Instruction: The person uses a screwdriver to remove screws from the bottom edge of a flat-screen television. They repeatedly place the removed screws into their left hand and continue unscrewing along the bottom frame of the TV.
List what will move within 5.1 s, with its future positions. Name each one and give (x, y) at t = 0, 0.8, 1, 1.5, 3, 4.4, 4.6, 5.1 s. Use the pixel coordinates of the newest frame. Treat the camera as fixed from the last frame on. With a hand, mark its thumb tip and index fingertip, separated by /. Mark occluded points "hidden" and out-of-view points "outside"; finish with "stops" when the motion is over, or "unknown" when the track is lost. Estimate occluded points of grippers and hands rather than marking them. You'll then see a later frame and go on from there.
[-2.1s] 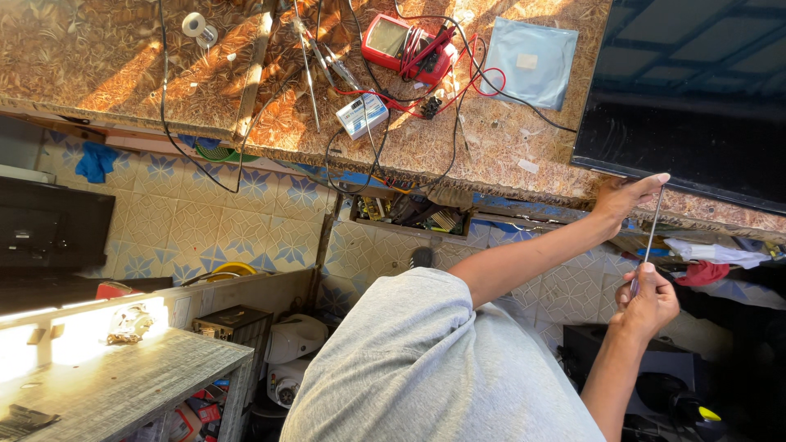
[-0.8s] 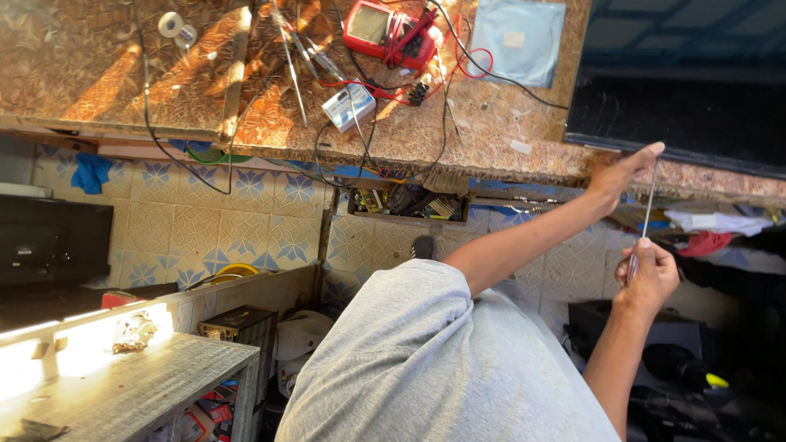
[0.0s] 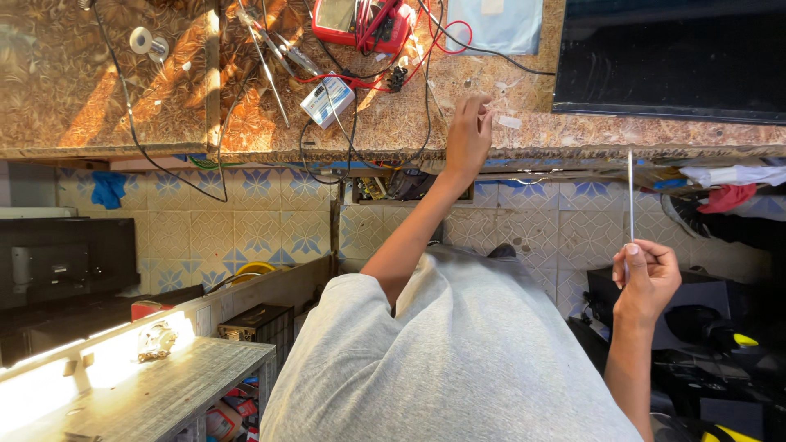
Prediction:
purple-handled screwdriver: (631, 221) (570, 208) (555, 207) (530, 207) (533, 206) (528, 204) (526, 206) (592, 232)
small metal screw: hidden hidden hidden hidden (499, 156) (499, 149) (501, 150) (582, 167)
left hand: (490, 114)/(491, 102) (488, 103)/(487, 104) (493, 117)/(496, 115) (498, 148)/(498, 138) (501, 156)/(507, 150) (498, 149)/(506, 145) (501, 149)/(509, 147) (593, 184)/(599, 177)
right hand: (631, 243)/(638, 246) (575, 234)/(581, 233) (562, 233)/(569, 232) (538, 233)/(547, 225) (545, 232)/(550, 227) (540, 227)/(540, 226) (536, 231)/(537, 229) (599, 265)/(601, 260)

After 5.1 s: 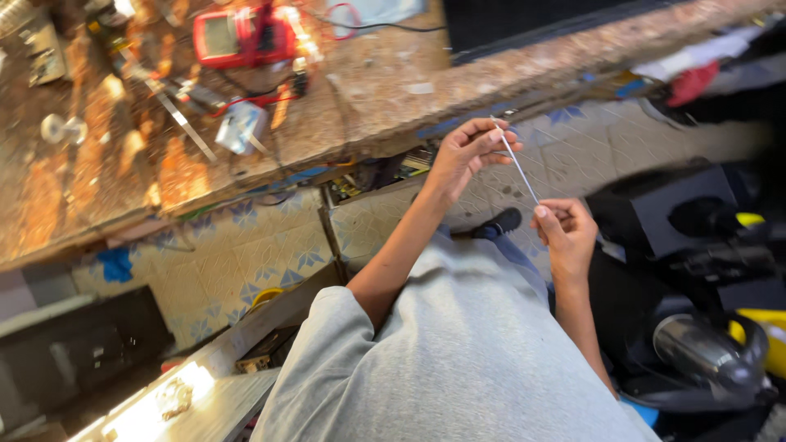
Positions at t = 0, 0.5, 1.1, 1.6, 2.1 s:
purple-handled screwdriver: (523, 178) (672, 175) (745, 128) outside (777, 106)
small metal screw: (493, 118) (654, 99) (740, 43) outside (762, 38)
left hand: (498, 134)/(506, 124) (677, 142)/(680, 137) (772, 83)/(767, 83) outside outside
right hand: (538, 208)/(541, 202) (685, 212)/(684, 205) (751, 169)/(751, 161) outside outside/(781, 134)

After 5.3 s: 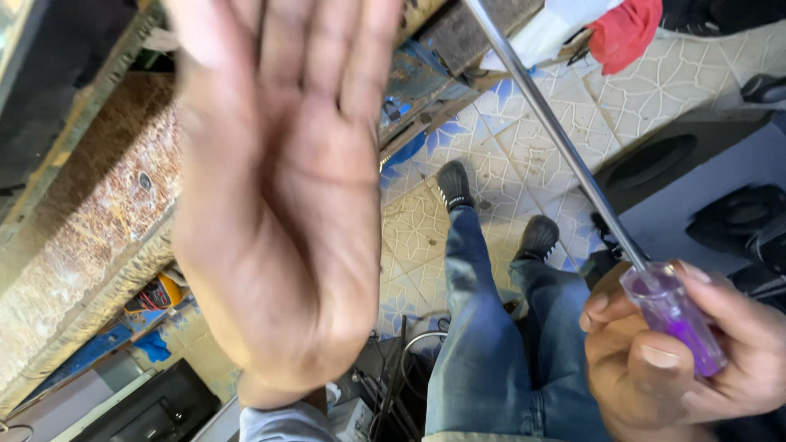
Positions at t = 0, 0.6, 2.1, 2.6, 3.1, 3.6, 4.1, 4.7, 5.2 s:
purple-handled screwdriver: (596, 196) (536, 194) (530, 183) (531, 187) (585, 235) (589, 264) (572, 240) (592, 319) (566, 324)
right hand: (687, 279)/(610, 315) (621, 324)/(629, 282) (604, 331)/(629, 268) (577, 338)/(639, 293) (685, 422)/(685, 307) (639, 414)/(663, 381) (681, 417)/(681, 383) outside outside

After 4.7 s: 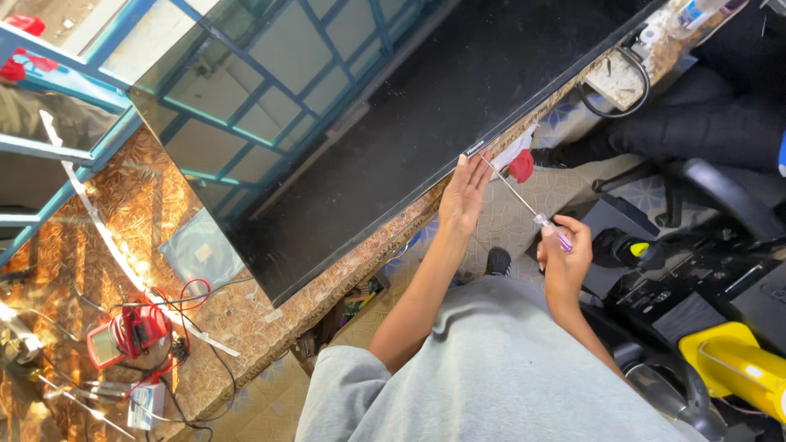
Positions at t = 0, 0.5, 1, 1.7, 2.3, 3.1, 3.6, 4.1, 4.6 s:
left hand: (463, 159)/(475, 153) (465, 158)/(478, 158) (470, 159)/(471, 170) (471, 160)/(478, 166) (479, 169)/(482, 165) (463, 173)/(472, 167) stops
right hand: (548, 232)/(557, 224) (559, 228)/(547, 230) (558, 225)/(549, 232) (555, 228)/(555, 229) (567, 225)/(553, 231) (556, 234)/(556, 232) stops

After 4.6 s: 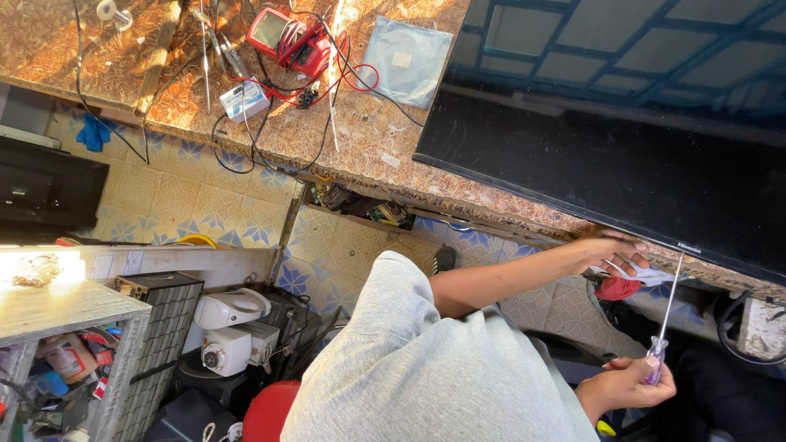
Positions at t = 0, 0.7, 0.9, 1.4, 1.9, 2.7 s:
right hand: (653, 362)/(653, 365) (651, 361)/(638, 360) (641, 358)/(653, 363) stops

